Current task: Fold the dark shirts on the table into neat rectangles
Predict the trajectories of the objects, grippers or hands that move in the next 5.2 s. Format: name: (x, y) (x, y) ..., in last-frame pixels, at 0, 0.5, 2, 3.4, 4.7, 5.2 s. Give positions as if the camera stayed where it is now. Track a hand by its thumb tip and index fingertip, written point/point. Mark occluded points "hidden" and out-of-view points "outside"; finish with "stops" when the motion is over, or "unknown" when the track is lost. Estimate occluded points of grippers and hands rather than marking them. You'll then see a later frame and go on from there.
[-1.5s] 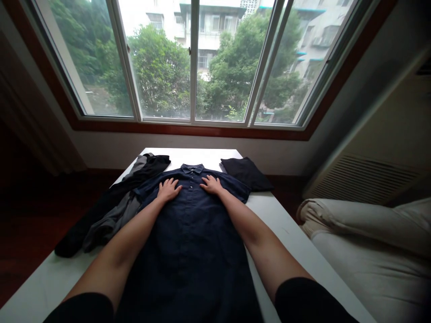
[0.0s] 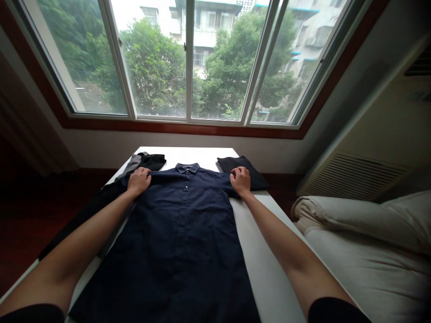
left hand: (150, 176)/(150, 173) (168, 179)/(163, 180) (174, 198)/(170, 189) (162, 181)/(155, 177) (184, 190)/(179, 181) (175, 180)/(170, 175)
right hand: (232, 175)/(232, 173) (205, 181)/(207, 177) (209, 184)/(211, 179) (205, 182)/(208, 176) (194, 186)/(198, 178) (202, 181)/(206, 175)

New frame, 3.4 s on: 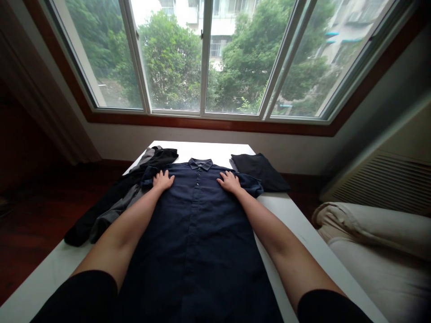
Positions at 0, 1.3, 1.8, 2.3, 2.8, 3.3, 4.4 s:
navy short-sleeved button-up shirt: (193, 220) (195, 221) (194, 216) (194, 213) (196, 211) (195, 213) (193, 221)
left hand: (174, 176)/(167, 172) (196, 187)/(191, 177) (187, 176)/(182, 170) (192, 173)/(189, 167) (186, 177)/(181, 171) (190, 202)/(189, 191) (188, 223)/(188, 205)
right hand: (218, 179)/(220, 174) (206, 183)/(210, 175) (215, 178)/(219, 172) (212, 172)/(215, 167) (214, 176)/(215, 170) (214, 190)/(214, 182) (202, 226)/(202, 209)

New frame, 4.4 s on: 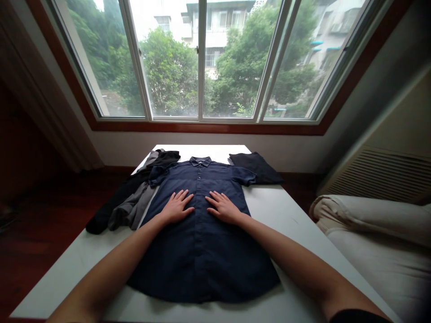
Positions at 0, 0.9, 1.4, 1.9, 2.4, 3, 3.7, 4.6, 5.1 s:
left hand: (195, 209)/(194, 196) (200, 219)/(202, 202) (201, 219)/(202, 202) (201, 223)/(206, 208) (198, 215)/(201, 209) (198, 205)/(198, 197) (201, 204)/(201, 200) (199, 204)/(205, 200) (202, 203)/(203, 203)
right hand: (207, 211)/(206, 198) (210, 237)/(207, 213) (211, 237)/(208, 215) (213, 233)/(210, 217) stops

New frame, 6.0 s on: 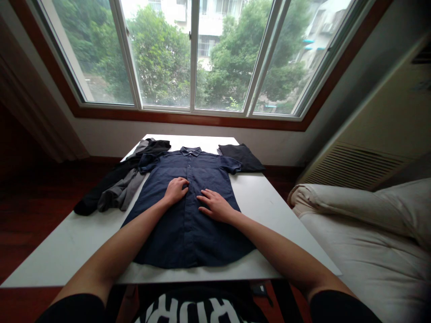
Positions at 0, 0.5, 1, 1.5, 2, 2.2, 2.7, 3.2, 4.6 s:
left hand: (188, 188)/(190, 185) (191, 191)/(192, 181) (194, 195)/(192, 183) (192, 198)/(193, 184) unknown

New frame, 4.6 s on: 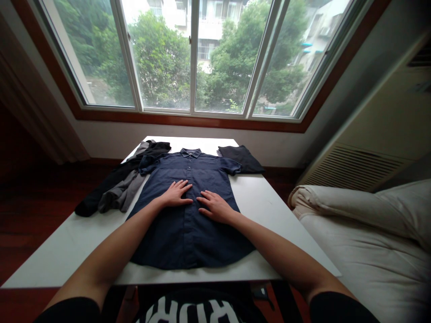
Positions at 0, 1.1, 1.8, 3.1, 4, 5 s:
right hand: (200, 211)/(197, 199) (200, 211)/(197, 199) (200, 210)/(197, 199) (200, 210)/(197, 199) (237, 172)/(238, 170) (234, 160)/(232, 158)

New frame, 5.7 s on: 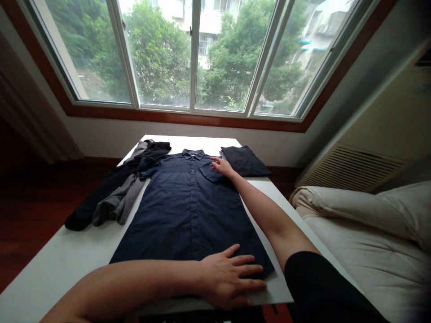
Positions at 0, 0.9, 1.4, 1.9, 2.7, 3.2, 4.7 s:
navy short-sleeved button-up shirt: (191, 203) (194, 209) (197, 204) (198, 204) (195, 200) (197, 196) (184, 192)
left hand: (255, 310)/(269, 287) (201, 191)/(205, 188) (149, 161)/(143, 162) (175, 156)/(174, 160) (184, 166)/(180, 160) (267, 254)/(270, 244) (220, 243)/(229, 233)

